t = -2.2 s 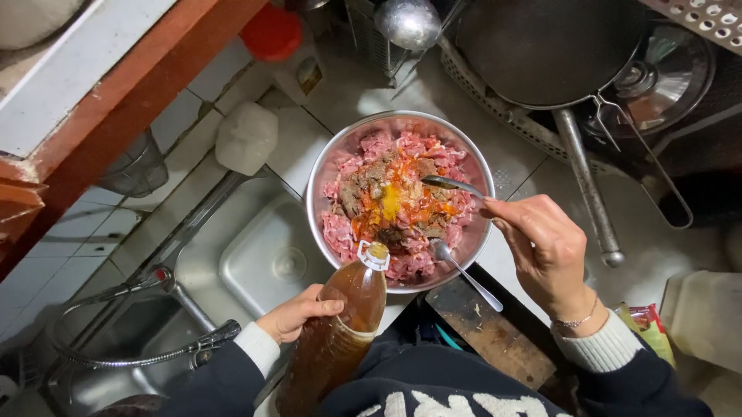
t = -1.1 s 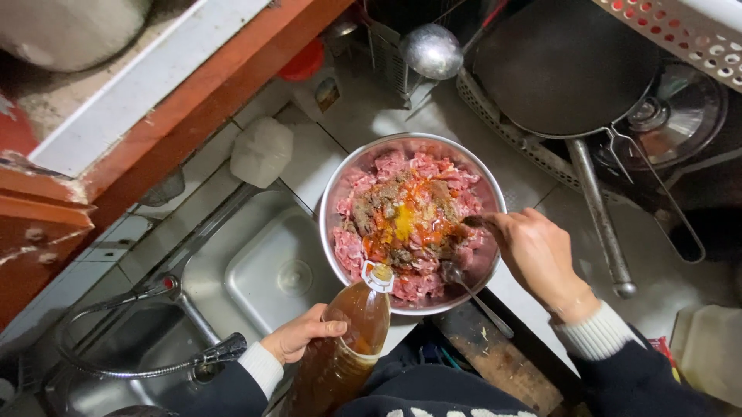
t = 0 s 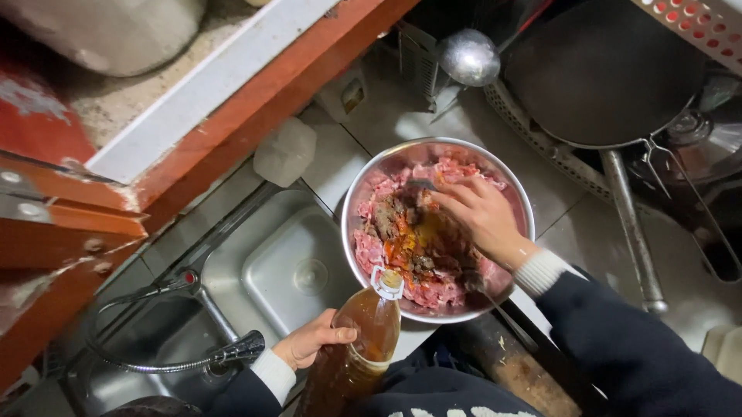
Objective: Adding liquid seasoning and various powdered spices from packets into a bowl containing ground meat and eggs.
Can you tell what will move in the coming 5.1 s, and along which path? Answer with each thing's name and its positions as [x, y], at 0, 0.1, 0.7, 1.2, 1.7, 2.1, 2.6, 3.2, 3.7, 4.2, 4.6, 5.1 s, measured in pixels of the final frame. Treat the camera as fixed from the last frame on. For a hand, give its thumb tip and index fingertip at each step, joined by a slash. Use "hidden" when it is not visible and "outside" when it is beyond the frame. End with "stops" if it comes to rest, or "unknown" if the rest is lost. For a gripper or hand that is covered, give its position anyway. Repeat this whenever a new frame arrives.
plastic bottle of amber liquid: [354, 350] [355, 350] [367, 358] [369, 360] [370, 360] [370, 361] [371, 361] [371, 364] [373, 362] [378, 361] [377, 363] [394, 352]
dark metal spoon: [427, 186] [442, 192] [468, 269] [460, 284] [460, 288] [460, 289] [460, 289] [460, 289] [460, 288] [464, 286] [466, 287] [491, 270]
left hand: [357, 335]/[372, 323] [358, 335]/[369, 331] [376, 335]/[390, 333] [381, 336]/[393, 335] [380, 339]/[390, 341] [382, 338]/[391, 341] [381, 337]/[389, 341] [382, 340]/[390, 341] [384, 339]/[392, 338] [389, 339]/[398, 339] [387, 342]/[396, 341] [418, 324]/[397, 334]
right hand: [450, 202]/[433, 193] [471, 217]/[458, 203] [506, 275]/[491, 268] [494, 285]/[476, 281] [492, 289]/[474, 285] [491, 290]/[474, 284] [490, 290]/[473, 286] [490, 289]/[472, 285] [490, 287]/[473, 283] [496, 286]/[476, 281] [500, 288]/[480, 281] [526, 272]/[512, 266]

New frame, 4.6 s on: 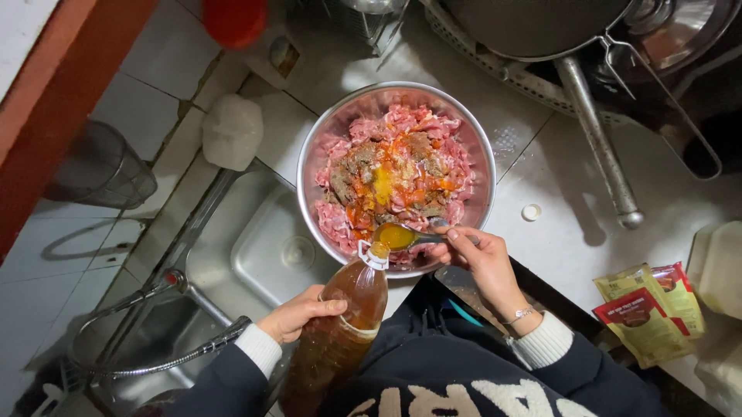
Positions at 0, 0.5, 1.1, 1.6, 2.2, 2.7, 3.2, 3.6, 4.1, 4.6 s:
plastic bottle of amber liquid: [339, 329] [337, 318] [335, 305] [326, 299] [334, 317] [334, 338] stops
dark metal spoon: [419, 237] [439, 215] [413, 207] [436, 185] [426, 181] [421, 179] [375, 188] [362, 183] [356, 177] [352, 177]
shiny silver spoon: [438, 225] [438, 225] [438, 225] [438, 225] [438, 225] [438, 225] [438, 225] [438, 225] [409, 241] [379, 244]
left hand: [345, 306]/[362, 303] [362, 285]/[344, 299] [362, 277]/[353, 286] [347, 280]/[344, 277] [355, 328]/[317, 301] [334, 358]/[312, 305] [343, 227]/[344, 212] [360, 175]/[362, 174] [352, 166]/[347, 164] [344, 168]/[339, 176]
right hand: [451, 232]/[434, 228] [474, 210]/[461, 207] [435, 225]/[423, 220] [462, 204]/[453, 201] [459, 201]/[449, 186] [457, 193]/[445, 187] [391, 191]/[388, 186] [430, 216]/[421, 190] [442, 249]/[431, 228] [412, 246]/[399, 231]

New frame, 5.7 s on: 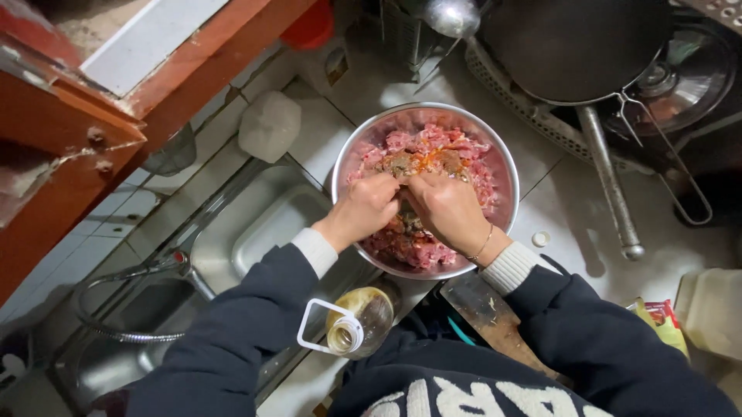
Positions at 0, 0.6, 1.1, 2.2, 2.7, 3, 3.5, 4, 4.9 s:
plastic bottle of amber liquid: [363, 320] [363, 320] [376, 312] [400, 269] [356, 306] [354, 310] [352, 313] [347, 316] [342, 323]
dark metal spoon: hidden [462, 235] [448, 236] [412, 205] [443, 228] [441, 237] [440, 243] stops
left hand: [393, 200]/[398, 196] [345, 349]/[349, 275] [374, 340]/[389, 278] [415, 295]/[414, 252] [376, 296]/[373, 289] [374, 302]/[370, 297] [373, 304]/[366, 303] [372, 304]/[362, 306] [370, 306]/[359, 309]
right hand: [410, 196]/[415, 195] [471, 252]/[467, 242] [481, 242]/[470, 232] [448, 217]/[438, 205] [478, 229]/[462, 220] [471, 238]/[455, 231] [469, 245]/[454, 237] stops

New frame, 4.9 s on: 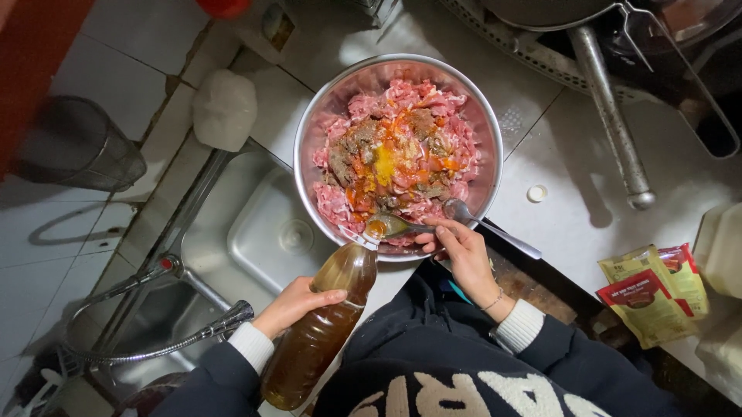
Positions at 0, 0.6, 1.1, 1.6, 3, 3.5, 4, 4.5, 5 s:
plastic bottle of amber liquid: [321, 319] [329, 306] [335, 298] [339, 302] [337, 302] [334, 300] [331, 306] [324, 314] [319, 321]
dark metal spoon: [409, 227] [406, 224] [404, 218] [412, 197] [359, 145] [365, 140] [412, 185] [410, 222] [407, 229]
left hand: [346, 298]/[339, 299] [342, 300]/[337, 290] [349, 293]/[343, 284] [358, 292]/[348, 283] [360, 295]/[347, 280] [355, 293]/[346, 281] [349, 291]/[344, 283] [335, 293]/[334, 289] [341, 300]/[338, 297]
right hand: [439, 228]/[425, 219] [438, 225]/[425, 215] [437, 218]/[423, 208] [451, 197]/[436, 183] [416, 173]/[393, 159] [425, 169]/[403, 155] [444, 190]/[425, 178] [443, 219]/[428, 212] [436, 227]/[421, 220]

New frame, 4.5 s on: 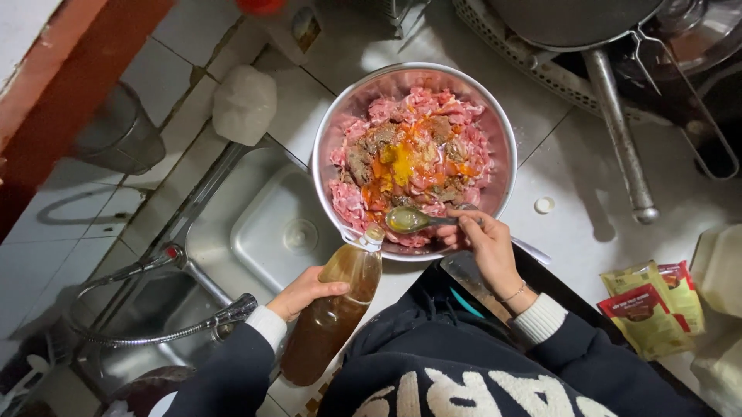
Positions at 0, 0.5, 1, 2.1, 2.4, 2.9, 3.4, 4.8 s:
dark metal spoon: [429, 220] [424, 227] [423, 231] stops
left hand: [348, 288]/[346, 284] [355, 293]/[351, 291] [360, 291]/[352, 295] [358, 291]/[351, 297] [357, 292]/[349, 297] [354, 291]/[348, 296] [351, 295]/[345, 297] [364, 297]/[356, 297]
right hand: [462, 218]/[448, 212] [454, 226]/[439, 220] [452, 228]/[438, 222] stops

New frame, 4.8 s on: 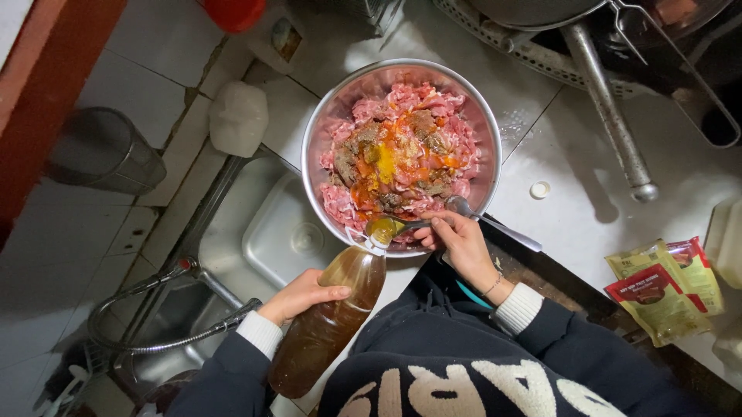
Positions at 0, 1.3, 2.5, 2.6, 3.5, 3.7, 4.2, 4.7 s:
plastic bottle of amber liquid: [329, 315] [331, 297] [349, 314] [351, 318] [328, 387] [292, 392] [281, 355] [288, 349]
dark metal spoon: [408, 226] [411, 242] [409, 248] stops
small white bottle cap: [540, 190] [540, 190] [394, 264] [391, 279] [328, 353] [290, 331] [284, 279] [286, 280]
left hand: [354, 294]/[350, 295] [340, 282]/[341, 280] [363, 318]/[364, 301] [368, 326]/[365, 305] [325, 389]/[345, 344] [298, 367]/[312, 333] [266, 332]/[263, 329] [208, 274]/[205, 279]
right hand: [432, 221]/[419, 217] [442, 256]/[423, 249] [394, 283]/[376, 256] [390, 302]/[386, 283] [313, 373]/[319, 362] [275, 342]/[285, 336] [272, 283]/[283, 275] [272, 286]/[283, 286]

